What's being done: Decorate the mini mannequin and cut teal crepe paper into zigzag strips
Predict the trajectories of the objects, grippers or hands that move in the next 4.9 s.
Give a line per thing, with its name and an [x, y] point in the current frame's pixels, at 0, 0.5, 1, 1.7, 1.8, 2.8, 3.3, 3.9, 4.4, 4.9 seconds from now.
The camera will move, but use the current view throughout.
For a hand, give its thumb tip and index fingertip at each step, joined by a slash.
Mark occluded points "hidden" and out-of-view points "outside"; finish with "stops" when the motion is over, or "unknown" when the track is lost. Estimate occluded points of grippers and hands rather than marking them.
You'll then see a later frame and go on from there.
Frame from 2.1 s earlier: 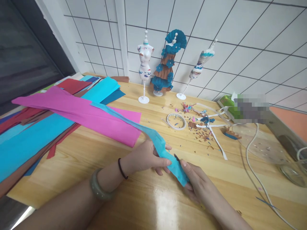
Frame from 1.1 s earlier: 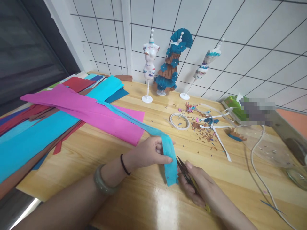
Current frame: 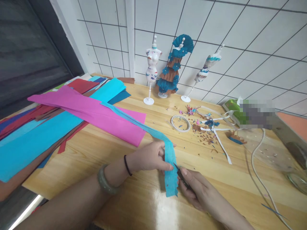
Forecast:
yellow-handled thread snips: [183, 178] [183, 178] [182, 179] [182, 178] [183, 178] [184, 175] [183, 171] [184, 171] [185, 172] [191, 170]
left hand: [176, 171]/[176, 150] [175, 172]/[177, 151] [175, 172]/[178, 152] [176, 171]/[177, 157] [175, 169]/[176, 157] [177, 169]/[175, 147] [179, 170]/[174, 148] [179, 169]/[174, 150] [177, 168]/[173, 149] [179, 165]/[177, 151]
right hand: [180, 167]/[187, 191] [180, 168]/[184, 191] [180, 169]/[181, 190] [179, 167]/[182, 188] [179, 167]/[183, 189] [181, 164]/[186, 187] [181, 164]/[182, 183] [183, 162]/[183, 182] [185, 160]/[186, 182] [175, 171]/[175, 177]

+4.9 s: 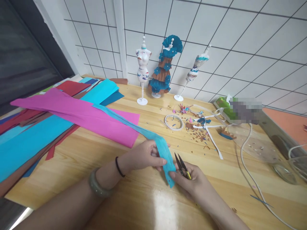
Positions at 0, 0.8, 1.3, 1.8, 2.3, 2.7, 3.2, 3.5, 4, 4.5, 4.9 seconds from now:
yellow-handled thread snips: [184, 168] [181, 171] [180, 177] [177, 178] [176, 178] [175, 177] [175, 177] [176, 177] [177, 176] stops
left hand: [171, 164]/[171, 150] [169, 155]/[163, 149] [171, 165]/[164, 153] [170, 169]/[169, 154] [169, 170]/[169, 155] [171, 171]/[169, 158] [171, 170]/[169, 158] [171, 170]/[171, 156] [171, 170]/[171, 150] [172, 170]/[168, 147] [172, 168]/[170, 153]
right hand: [168, 170]/[168, 176] [167, 174]/[171, 181] [176, 163]/[181, 189] [174, 166]/[180, 190] [172, 168]/[179, 190] [171, 167]/[178, 187] [172, 167]/[179, 188] [172, 167]/[180, 187] [173, 166]/[171, 183] [174, 164]/[173, 180] [174, 163]/[176, 180]

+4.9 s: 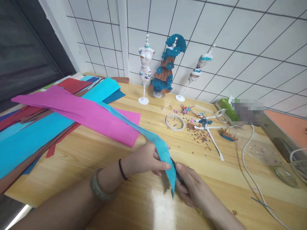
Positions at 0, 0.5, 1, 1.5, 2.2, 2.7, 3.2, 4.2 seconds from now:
yellow-handled thread snips: [178, 174] [178, 174] [178, 173] [179, 173] [185, 168] [184, 176] [183, 178] [177, 178]
left hand: [173, 168]/[171, 153] [174, 160]/[167, 157] [171, 165]/[168, 148] [171, 166]/[169, 148] [171, 160]/[169, 146] [170, 161]/[169, 145] [169, 162]/[168, 146] [168, 170]/[171, 147]
right hand: [175, 163]/[176, 181] [175, 163]/[175, 181] [175, 163]/[173, 177] [175, 161]/[174, 178] [168, 169]/[172, 175] [181, 160]/[170, 171] [177, 163]/[172, 177] [174, 169]/[172, 187]

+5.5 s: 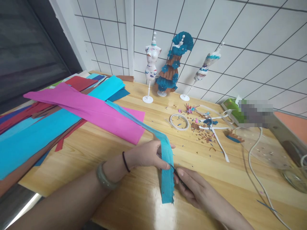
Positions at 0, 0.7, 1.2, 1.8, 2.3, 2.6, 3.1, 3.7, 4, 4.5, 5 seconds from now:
yellow-handled thread snips: [181, 179] [181, 177] [181, 178] [182, 177] [182, 174] [183, 172] [185, 168] [186, 168] [186, 167] [192, 166] [188, 171]
left hand: [172, 171]/[175, 148] [173, 168]/[175, 147] [175, 167]/[175, 151] [174, 164]/[175, 152] [174, 165]/[174, 146] [177, 163]/[173, 145] [179, 162]/[173, 144] [179, 162]/[174, 145] [178, 160]/[173, 145] [178, 154]/[175, 148] [179, 162]/[174, 150]
right hand: [177, 168]/[179, 186] [178, 167]/[180, 185] [177, 167]/[180, 186] [179, 166]/[181, 186] [179, 163]/[181, 183] [181, 162]/[179, 178] [184, 159]/[182, 175] [185, 159]/[184, 176] [185, 158]/[186, 177] [178, 165]/[177, 168] [185, 158]/[184, 178]

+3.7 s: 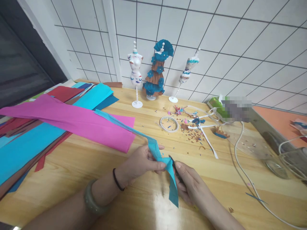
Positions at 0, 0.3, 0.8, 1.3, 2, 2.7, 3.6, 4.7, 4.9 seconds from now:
teal crepe paper strip: [153, 145] [153, 145] [156, 145] [157, 145] [158, 146] stops
yellow-handled thread snips: [176, 171] [176, 170] [181, 169] [178, 175] [173, 178] [173, 180] [172, 176] [175, 172] [175, 171]
left hand: [169, 166]/[164, 149] [167, 164]/[164, 148] [167, 159]/[165, 152] [168, 167]/[164, 155] [169, 168]/[163, 157] [167, 170]/[163, 159] [168, 166]/[164, 157] [169, 164]/[167, 156] [170, 164]/[166, 157]
right hand: [174, 162]/[175, 180] [174, 162]/[177, 181] [168, 170]/[168, 173] [174, 161]/[175, 182] [171, 169]/[175, 189] [170, 171]/[177, 190] [170, 168]/[175, 186] [174, 164]/[174, 180] [174, 163]/[177, 179]

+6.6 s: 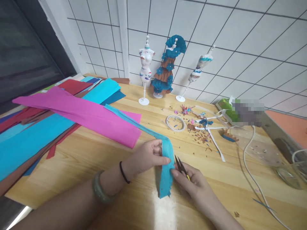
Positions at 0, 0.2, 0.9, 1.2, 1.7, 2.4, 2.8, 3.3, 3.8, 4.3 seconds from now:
teal crepe paper strip: [166, 144] [166, 143] [171, 148] [171, 150] [171, 154] stops
yellow-handled thread snips: [182, 169] [183, 175] [182, 179] [181, 180] [180, 181] stops
left hand: [177, 162]/[172, 153] [175, 162]/[172, 148] [175, 171]/[176, 155] [174, 172]/[176, 157] [170, 173]/[174, 163] [172, 178]/[174, 167] [172, 176]/[175, 167] [173, 176]/[175, 166] [172, 177]/[173, 167] [175, 163]/[171, 163]
right hand: [171, 169]/[172, 177] [180, 162]/[175, 175] [177, 166]/[180, 184] [176, 168]/[181, 189] [175, 171]/[176, 188] [175, 171]/[180, 190] [176, 169]/[171, 185] [176, 168]/[173, 187] stops

